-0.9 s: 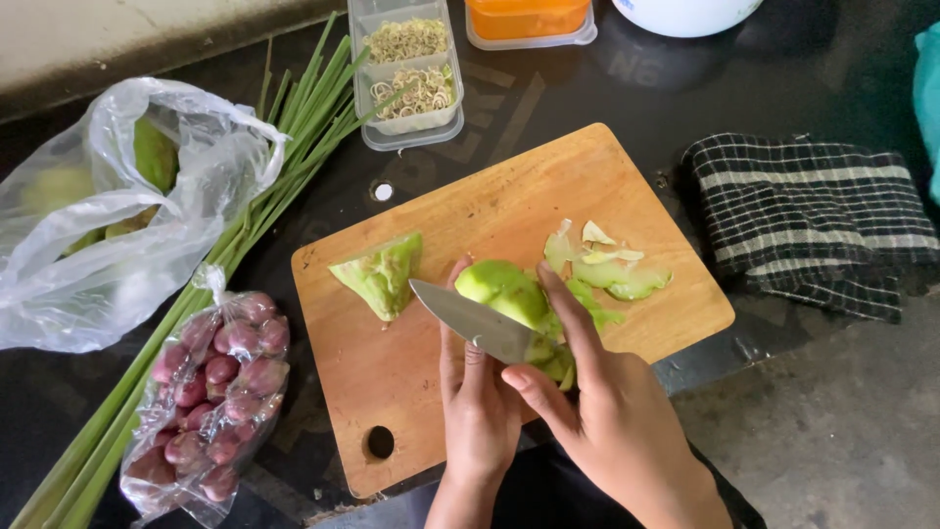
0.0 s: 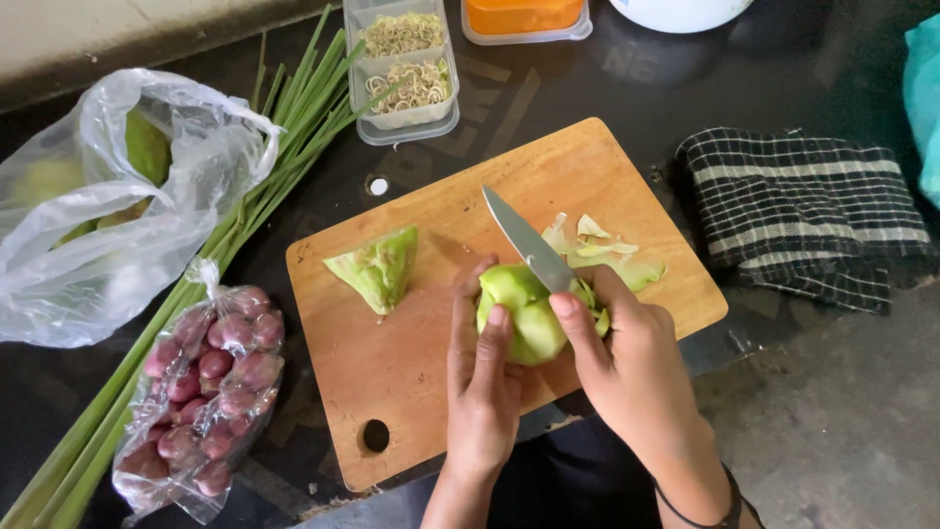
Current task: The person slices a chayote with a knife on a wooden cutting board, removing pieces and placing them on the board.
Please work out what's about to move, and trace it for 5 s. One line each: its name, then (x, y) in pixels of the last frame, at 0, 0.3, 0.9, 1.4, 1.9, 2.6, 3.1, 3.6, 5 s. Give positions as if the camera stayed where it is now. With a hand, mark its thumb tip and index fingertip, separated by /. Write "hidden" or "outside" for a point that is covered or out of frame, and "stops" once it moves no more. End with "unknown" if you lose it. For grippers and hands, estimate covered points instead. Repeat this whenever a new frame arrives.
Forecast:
kitchen knife: (540, 260) (537, 266) (500, 324) (501, 311) (503, 291) (511, 341) (505, 369) (506, 358) (485, 326)
partly peeled chayote half: (520, 313) (501, 305) (506, 300) (519, 312) (523, 328) (522, 318) (521, 320) (524, 324) (509, 308)
green chayote peel strips: (590, 306) (590, 308) (564, 348) (567, 341) (570, 325) (579, 362) (573, 377) (571, 363) (555, 363)
left hand: (492, 312)/(494, 262) (455, 302)/(470, 269) (459, 314)/(472, 270) (474, 315)/(481, 266) (480, 317)/(488, 291) (479, 310)/(491, 281) (480, 313)/(495, 287) (491, 318)/(500, 290) (466, 309)/(483, 279)
right hand: (557, 294)/(568, 293) (558, 307)/(560, 261) (517, 375)/(542, 257) (519, 346)/(545, 269) (527, 328)/(549, 295) (536, 383)/(550, 266) (526, 408)/(539, 270) (523, 383)/(531, 288) (502, 369)/(526, 262)

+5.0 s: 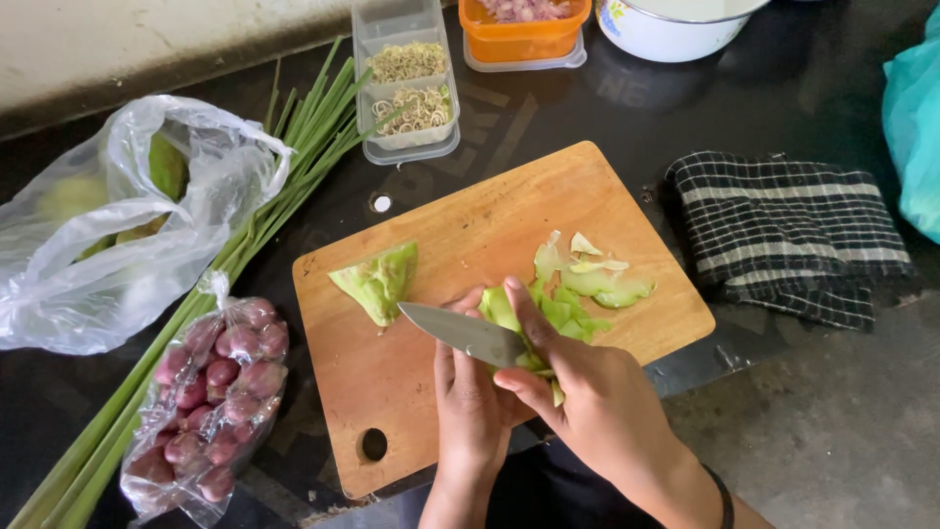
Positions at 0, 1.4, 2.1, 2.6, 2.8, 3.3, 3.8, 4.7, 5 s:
kitchen knife: (482, 339) (540, 253) (518, 247) (513, 278) (510, 273) (516, 273) (494, 352) (490, 351) (490, 325)
partly peeled chayote half: (505, 323) (500, 335) (495, 333) (490, 337) (489, 336) (486, 337) (485, 340) (503, 334) (509, 353)
green chayote peel strips: (546, 373) (577, 291) (556, 285) (541, 272) stops
left hand: (464, 324)/(481, 295) (448, 319)/(475, 294) (441, 321)/(471, 295) (438, 326)/(467, 295) (443, 329)/(463, 296) (460, 337)/(463, 296) (444, 343)/(484, 308) (448, 334)/(483, 303) (471, 340)/(473, 293)
right hand: (498, 381)/(520, 279) (560, 299)/(602, 239) (557, 325)/(556, 241) (551, 288)/(562, 224) (542, 310)/(565, 218) (560, 281)/(554, 224) (503, 389)/(523, 287) (489, 382)/(530, 295) (510, 352)/(530, 313)

